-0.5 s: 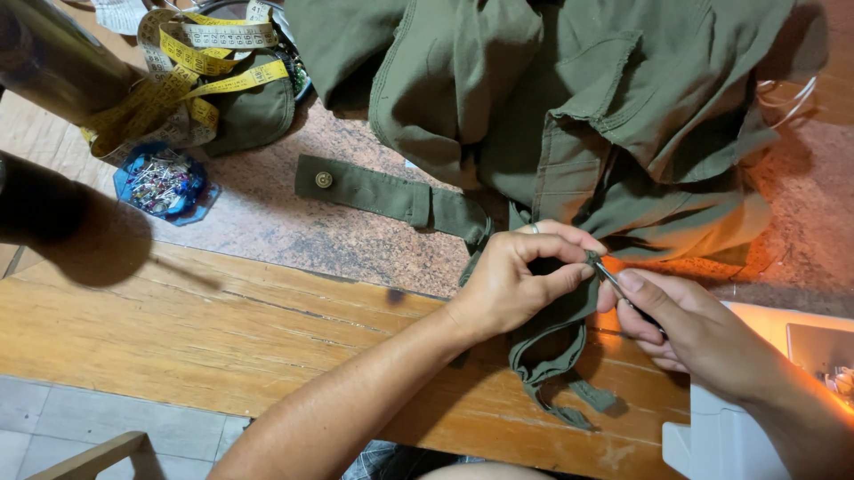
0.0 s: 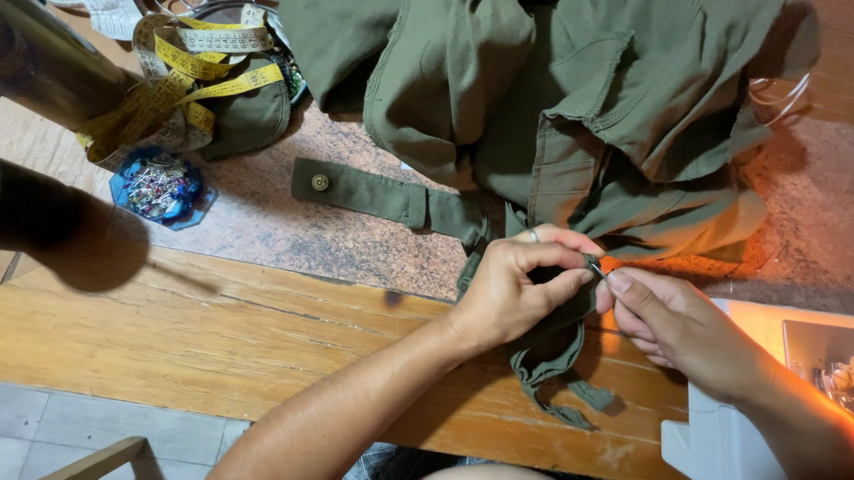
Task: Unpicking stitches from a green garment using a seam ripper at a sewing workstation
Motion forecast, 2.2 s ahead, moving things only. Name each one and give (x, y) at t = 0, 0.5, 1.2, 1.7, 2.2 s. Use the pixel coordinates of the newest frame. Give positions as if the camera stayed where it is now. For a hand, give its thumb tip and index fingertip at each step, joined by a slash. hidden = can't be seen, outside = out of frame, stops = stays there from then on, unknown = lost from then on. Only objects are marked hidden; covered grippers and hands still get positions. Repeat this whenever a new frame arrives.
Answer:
seam ripper: (602, 272) (604, 274) (606, 273) (599, 273) (621, 260)
left hand: (590, 274)/(588, 280) (589, 276)/(592, 277) (591, 273)/(590, 276) (585, 278)/(588, 280) (581, 261)/(584, 259)
right hand: (617, 277)/(602, 317) (615, 281)/(616, 324) (618, 275)/(605, 315) (609, 280)/(609, 321) (637, 282)/(623, 311)

